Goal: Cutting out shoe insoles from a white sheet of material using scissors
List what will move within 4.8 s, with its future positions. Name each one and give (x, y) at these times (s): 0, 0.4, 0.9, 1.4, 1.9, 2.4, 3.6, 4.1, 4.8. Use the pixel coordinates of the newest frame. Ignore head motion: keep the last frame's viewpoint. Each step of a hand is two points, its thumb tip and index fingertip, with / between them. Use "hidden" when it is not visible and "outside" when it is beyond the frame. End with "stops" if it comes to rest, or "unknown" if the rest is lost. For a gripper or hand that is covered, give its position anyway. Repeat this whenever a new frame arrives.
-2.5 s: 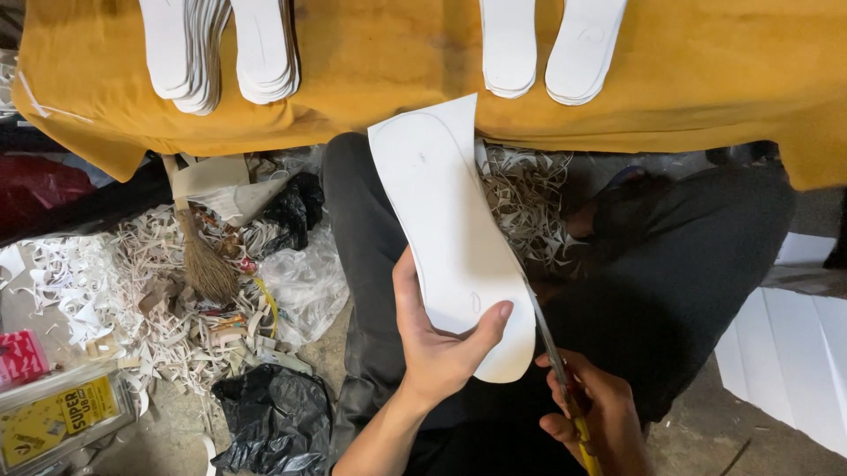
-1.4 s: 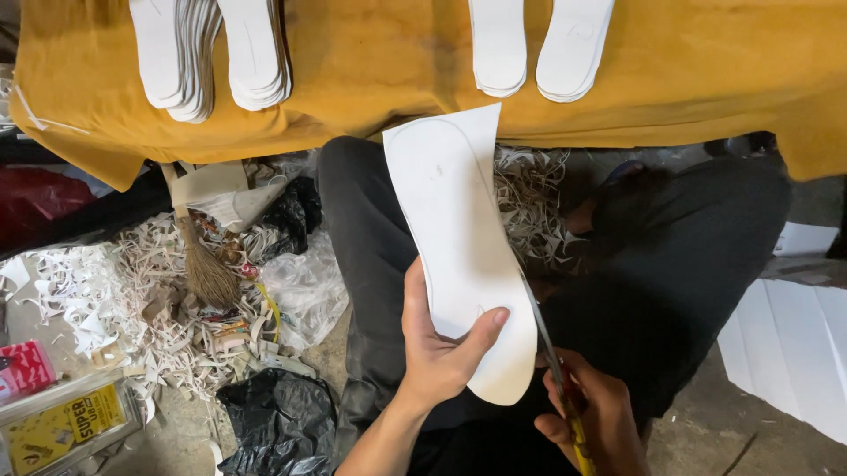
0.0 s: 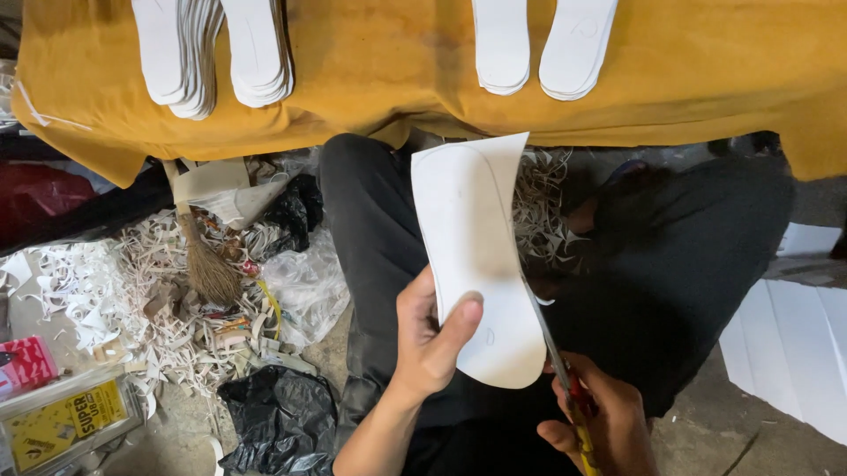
white insole sheet: (476, 264) (468, 272) (466, 281) (469, 283) (480, 292) (493, 301) (508, 330) (499, 330) (497, 332)
left hand: (477, 302)/(485, 280) (480, 286)/(473, 310) (474, 296)/(463, 324) (484, 303)/(477, 321) (495, 307)/(484, 330) (505, 316)/(496, 336) (508, 284)/(483, 322) (499, 274)/(503, 272) (497, 271)/(503, 274)
right hand: (543, 426)/(545, 371) (528, 418)/(540, 367) (545, 423)/(525, 375) (540, 401)/(527, 375) (540, 400)/(538, 369) (544, 395)/(536, 371) (557, 388)/(540, 366) (550, 387)/(539, 361) (563, 388)/(541, 356)

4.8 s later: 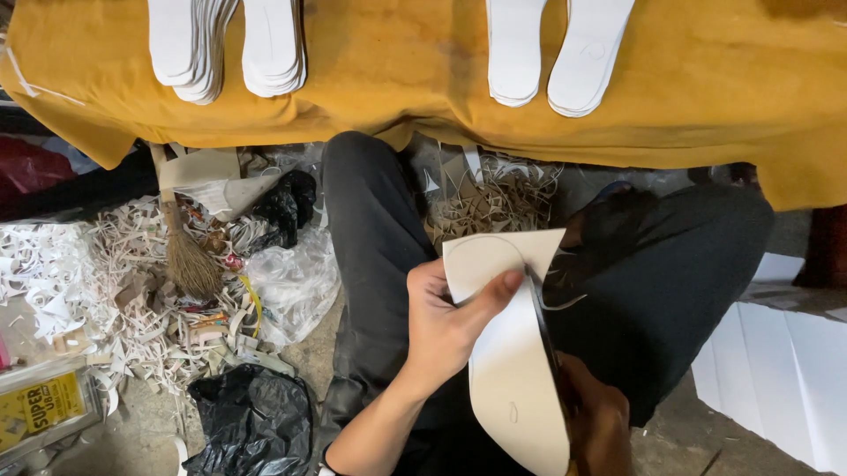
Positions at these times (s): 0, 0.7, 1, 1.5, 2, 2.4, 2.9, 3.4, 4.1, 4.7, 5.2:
white insole sheet: (508, 333) (510, 340) (508, 347) (494, 326) (498, 341) (488, 342) (473, 341) (446, 310) (427, 332) (434, 321) (436, 322)
scissors with yellow and red handles: (556, 370) (563, 369) (566, 371) (567, 375) (581, 375) (594, 375) (573, 377) (543, 370) (554, 374) (555, 376) (561, 375)
left hand: (512, 274)/(516, 278) (515, 278)/(487, 317) (525, 293)/(500, 324) (514, 290)/(489, 319) (526, 301)/(503, 321) (530, 313)/(504, 329) (438, 319)/(476, 324) (507, 307)/(526, 317) (522, 290)/(512, 336) (513, 290)/(516, 336) (519, 297)/(521, 341)
right hand: (556, 395)/(536, 363) (566, 382)/(552, 359) (557, 391)/(561, 349) (537, 398)/(557, 353) (548, 396)/(571, 352) (564, 402)/(593, 356) (548, 395)/(560, 360) (514, 395)/(529, 357) (523, 395)/(537, 362) (524, 396)/(541, 363) (531, 392)/(543, 366)

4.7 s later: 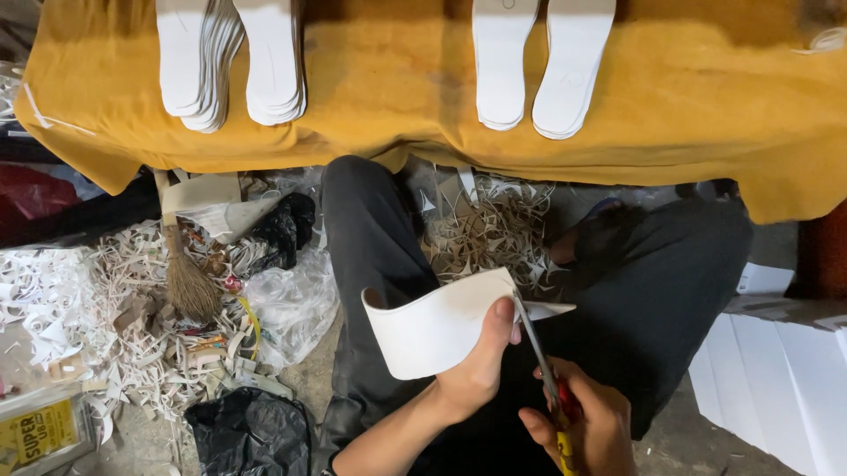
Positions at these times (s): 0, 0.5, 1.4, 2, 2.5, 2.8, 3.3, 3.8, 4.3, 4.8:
white insole sheet: (431, 331) (434, 332) (419, 321) (413, 294) (420, 277) (421, 264) (429, 267) (442, 268) (469, 268) (424, 249)
scissors with yellow and red handles: (551, 386) (556, 385) (559, 383) (559, 383) (566, 383) (571, 386) (571, 389) (569, 389) (572, 386) (561, 388)
left hand: (504, 299)/(509, 344) (510, 305)/(515, 349) (519, 309)/(491, 338) (512, 307)/(518, 330) (510, 315)/(509, 321) (509, 316)/(504, 319) (509, 320)/(508, 325) (512, 325)/(509, 330) (493, 302)/(492, 305) (480, 293)/(463, 337)
right hand: (521, 406)/(537, 374) (528, 402)/(539, 377) (528, 404)/(540, 379) (533, 410)/(543, 372) (539, 411)/(554, 377) (540, 414)/(563, 366) (541, 421)/(565, 371) (541, 418)/(562, 369) (545, 414)/(563, 371) (528, 420)/(546, 376)

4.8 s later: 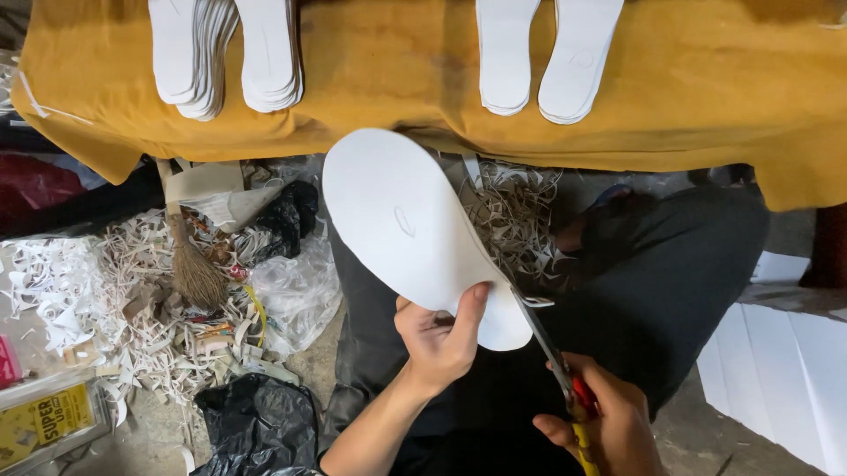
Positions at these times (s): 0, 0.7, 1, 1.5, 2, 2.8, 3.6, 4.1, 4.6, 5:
white insole sheet: (423, 241) (442, 241) (448, 241) (464, 244) (451, 243) (457, 250) (477, 254) (459, 256) (456, 254) (461, 261)
scissors with yellow and red handles: (565, 381) (569, 383) (571, 383) (572, 383) (560, 385) (556, 388) (558, 391) (553, 391) (551, 394) (551, 408)
left hand: (481, 287)/(464, 331) (495, 289)/(487, 322) (497, 287)/(480, 326) (502, 293)/(477, 331) (488, 286)/(469, 335) (495, 296)/(477, 342) (493, 293)/(474, 334) (484, 275)/(464, 327) (481, 274)/(457, 330) (490, 284)/(468, 341)
right hand: (531, 413)/(550, 369) (535, 411)/(557, 362) (538, 410)/(561, 366) (540, 411)/(561, 363) (524, 412)/(544, 368) (523, 410)/(540, 367) (528, 413)/(539, 370) (521, 423)/(533, 367) (514, 414)/(529, 368) (511, 409)/(522, 368)

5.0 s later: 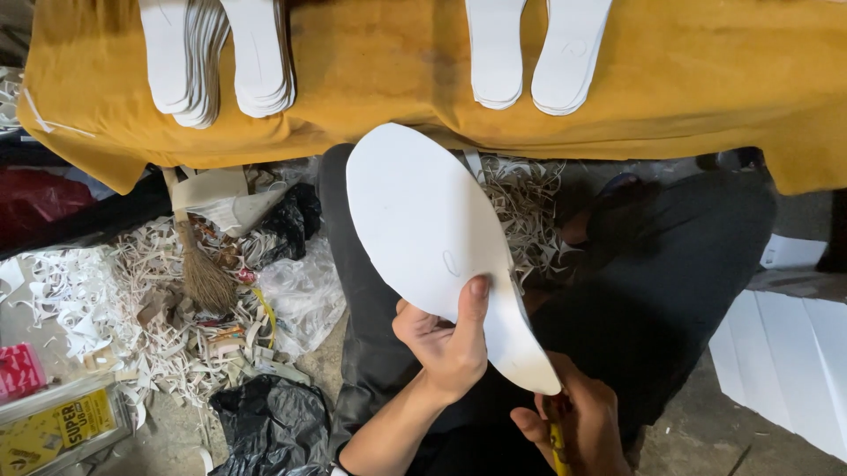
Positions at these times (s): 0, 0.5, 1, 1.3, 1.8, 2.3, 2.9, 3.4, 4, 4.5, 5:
white insole sheet: (450, 259) (455, 264) (463, 267) (459, 266) (466, 268) (471, 269) (480, 274) (457, 273) (461, 290) (470, 296) (468, 281)
scissors with yellow and red handles: (552, 403) (549, 420) (551, 427) (547, 426) (545, 384) (545, 380) (542, 369) (530, 349) (550, 458) (549, 369) (566, 346)
left hand: (479, 281)/(460, 338) (484, 285)/(462, 342) (488, 290)/(465, 342) (482, 289)/(463, 338) (490, 291)/(468, 341) (494, 293)/(475, 340) (483, 258)/(491, 263) (463, 262)/(434, 316) (478, 278)/(467, 315) (484, 285)/(462, 329) (483, 276)/(463, 314)
right hand: (511, 405)/(522, 363) (506, 405)/(523, 363) (513, 407)/(523, 353) (505, 405)/(518, 354) (506, 403)/(517, 358) (503, 399)/(519, 358) (512, 408)/(513, 361) (509, 401)/(500, 378) (529, 385)/(527, 377) (539, 371)/(521, 358) (551, 358)/(543, 352)

